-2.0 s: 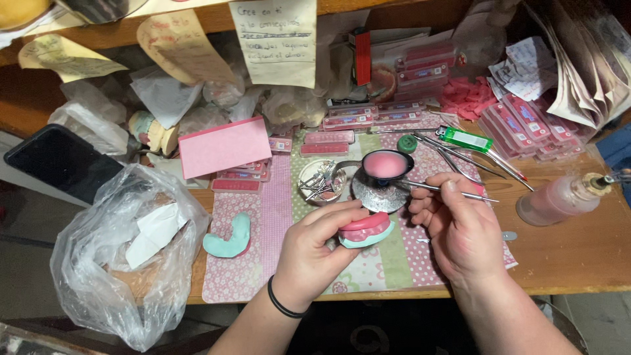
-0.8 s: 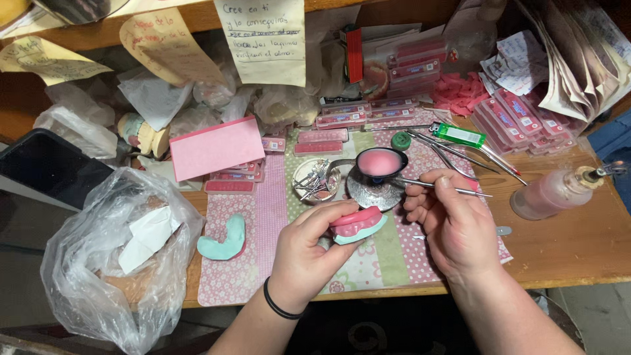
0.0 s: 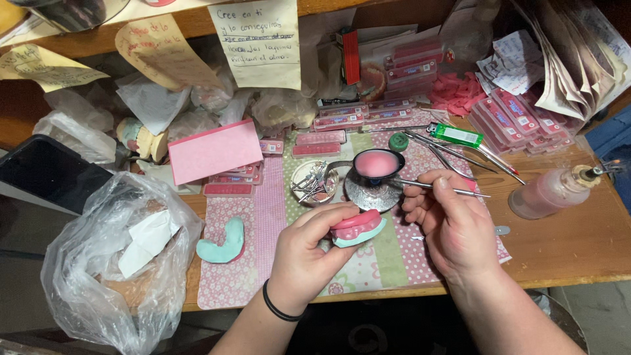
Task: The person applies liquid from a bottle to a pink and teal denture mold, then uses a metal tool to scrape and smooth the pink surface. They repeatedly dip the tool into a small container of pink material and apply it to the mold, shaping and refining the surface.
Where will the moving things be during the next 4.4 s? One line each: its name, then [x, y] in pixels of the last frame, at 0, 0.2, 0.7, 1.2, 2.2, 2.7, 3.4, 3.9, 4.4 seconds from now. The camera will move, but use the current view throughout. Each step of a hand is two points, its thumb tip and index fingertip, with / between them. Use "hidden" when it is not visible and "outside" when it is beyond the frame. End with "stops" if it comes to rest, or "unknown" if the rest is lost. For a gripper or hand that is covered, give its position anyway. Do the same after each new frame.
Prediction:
metal wax spatula: [441, 187] [439, 188] [441, 188] [438, 182] [440, 184] [446, 188] [433, 226] [445, 179] [440, 182]
right hand: [438, 180]/[422, 180] [437, 181]/[421, 179] [440, 180]/[424, 180] [445, 174]/[432, 175] [447, 176]/[434, 176] [456, 182]/[438, 180] [432, 225]/[425, 226] [453, 169]/[434, 168] [449, 174]/[430, 171]

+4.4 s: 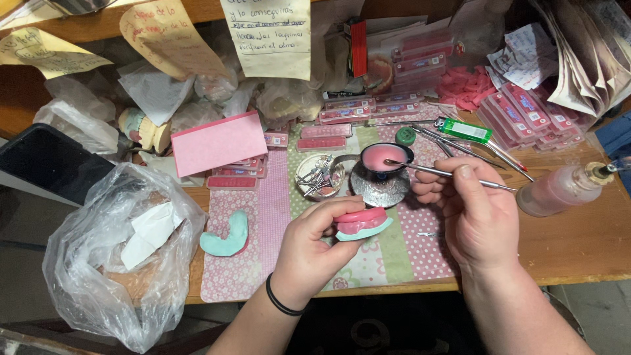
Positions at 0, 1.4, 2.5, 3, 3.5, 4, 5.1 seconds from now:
metal wax spatula: [451, 176] [450, 207] [462, 176] [450, 175] [437, 213] [439, 227] [461, 173]
left hand: [358, 236]/[364, 208] [363, 239]/[360, 209] [359, 237]/[356, 201] [362, 234]/[358, 207] [363, 234]/[362, 205] [364, 233]/[363, 206] [362, 234]/[351, 204]
right hand: [461, 167]/[441, 165] [460, 198]/[445, 203] [466, 170]/[451, 167] [461, 164]/[439, 166] [450, 206]/[425, 209] [437, 228]/[420, 225] [475, 162]/[452, 165]

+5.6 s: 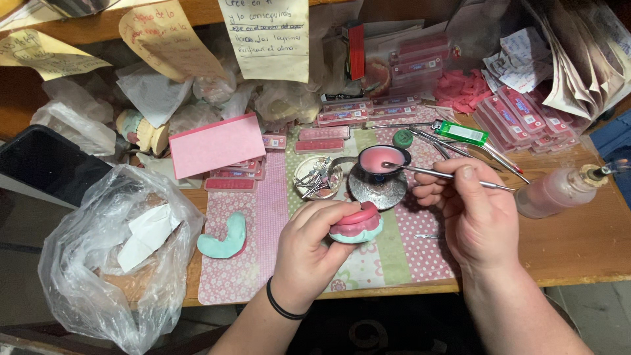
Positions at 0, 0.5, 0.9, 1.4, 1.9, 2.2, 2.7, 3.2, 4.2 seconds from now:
metal wax spatula: [449, 177] [432, 221] [426, 231] [456, 209] [448, 176] [450, 178] [434, 221] [427, 228] [455, 179]
left hand: [359, 236]/[357, 208] [362, 233]/[361, 207] [362, 232]/[363, 209] [359, 232]/[357, 212] [352, 235]/[354, 207] [351, 236]/[358, 207] [362, 236]/[363, 206] [363, 235]/[364, 206] [357, 234]/[342, 204]
right hand: [464, 167]/[440, 166] [438, 219]/[423, 218] [433, 232]/[417, 231] [463, 199]/[444, 205] [463, 165]/[437, 167] [469, 168]/[441, 168] [440, 216]/[423, 217] [434, 229]/[417, 225] [466, 169]/[442, 169]

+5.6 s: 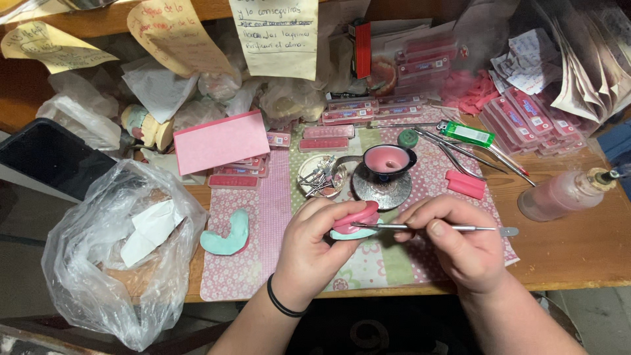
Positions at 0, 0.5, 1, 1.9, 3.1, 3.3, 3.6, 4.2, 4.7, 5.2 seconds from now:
pink wax denture on teal cast: [355, 221] [355, 220] [357, 221] [358, 227] [355, 223] [354, 224] [354, 225] [359, 229] [379, 239] [367, 226]
metal wax spatula: [424, 227] [468, 190] [454, 179] [421, 234] [440, 232] [447, 227] [453, 222] [441, 211] [437, 219] [409, 235]
left hand: [356, 234]/[367, 203] [365, 235]/[360, 206] [366, 235]/[362, 206] [354, 241]/[368, 210] [353, 239]/[361, 211] [364, 237]/[356, 214] [364, 239]/[354, 216] [363, 250]/[343, 219] [371, 246]/[359, 223] [382, 269]/[372, 193]
right hand: [430, 227]/[413, 226] [486, 180]/[457, 180] [466, 168]/[443, 168] [427, 234]/[407, 234] [453, 230]/[427, 228] [460, 224]/[435, 223] [467, 218]/[442, 218] [434, 245]/[434, 230] [396, 253]/[435, 239] [394, 275]/[396, 266]

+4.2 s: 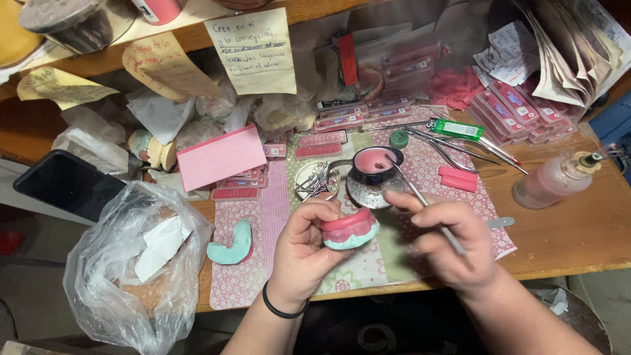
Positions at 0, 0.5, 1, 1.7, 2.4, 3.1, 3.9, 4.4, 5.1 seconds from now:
pink wax denture on teal cast: [350, 229] [369, 237] [359, 225] [331, 191] [334, 198] [340, 210] [338, 205] [342, 208] [343, 210]
metal wax spatula: [426, 205] [420, 213] [398, 231] [438, 163] [437, 171] [403, 208] [439, 168] [432, 189] [421, 200]
left hand: [355, 248]/[334, 220] [363, 244]/[349, 223] [374, 265]/[362, 193] [335, 220]/[324, 155] [332, 222]/[331, 164] [332, 230]/[348, 179] [334, 227]/[338, 172] [331, 233]/[349, 179] [333, 233]/[349, 181]
right hand: [421, 238]/[421, 224] [385, 249]/[418, 232] [386, 270]/[388, 261] [440, 160]/[430, 155] [450, 166]/[431, 165] [408, 206]/[397, 208] [451, 158]/[438, 163] [449, 177]/[428, 183] [430, 193]/[420, 198]

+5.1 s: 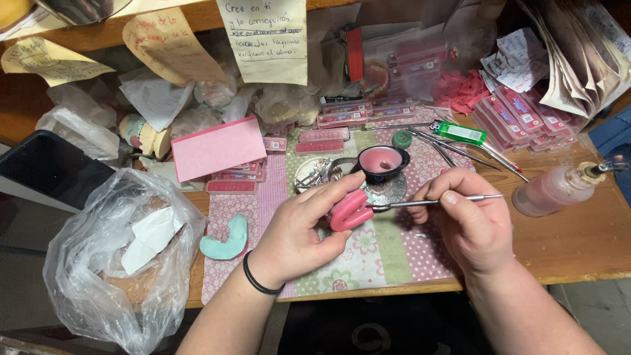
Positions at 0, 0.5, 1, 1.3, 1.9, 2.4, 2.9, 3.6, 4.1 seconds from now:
pink wax denture on teal cast: [351, 209] [347, 208] [342, 201] [344, 200] [348, 201] [342, 203] [337, 207] [338, 213] [339, 200]
metal wax spatula: [434, 202] [414, 226] [453, 174] [449, 175] [419, 229] [461, 205] [447, 179] [412, 232] [447, 175]
left hand: [339, 232]/[360, 179] [351, 231]/[348, 177] [338, 235]/[339, 168] [343, 229]/[339, 172] [349, 233]/[345, 188] [350, 237]/[342, 179] [357, 240]/[348, 168] [351, 231]/[349, 179] [347, 237]/[340, 171]
right hand: [443, 196]/[432, 200] [426, 231]/[407, 227] [466, 163]/[449, 167] [459, 166]/[442, 169] [422, 235]/[405, 227] [461, 203]/[441, 194] [455, 170]/[440, 171] [416, 244]/[398, 231] [463, 166]/[442, 166]

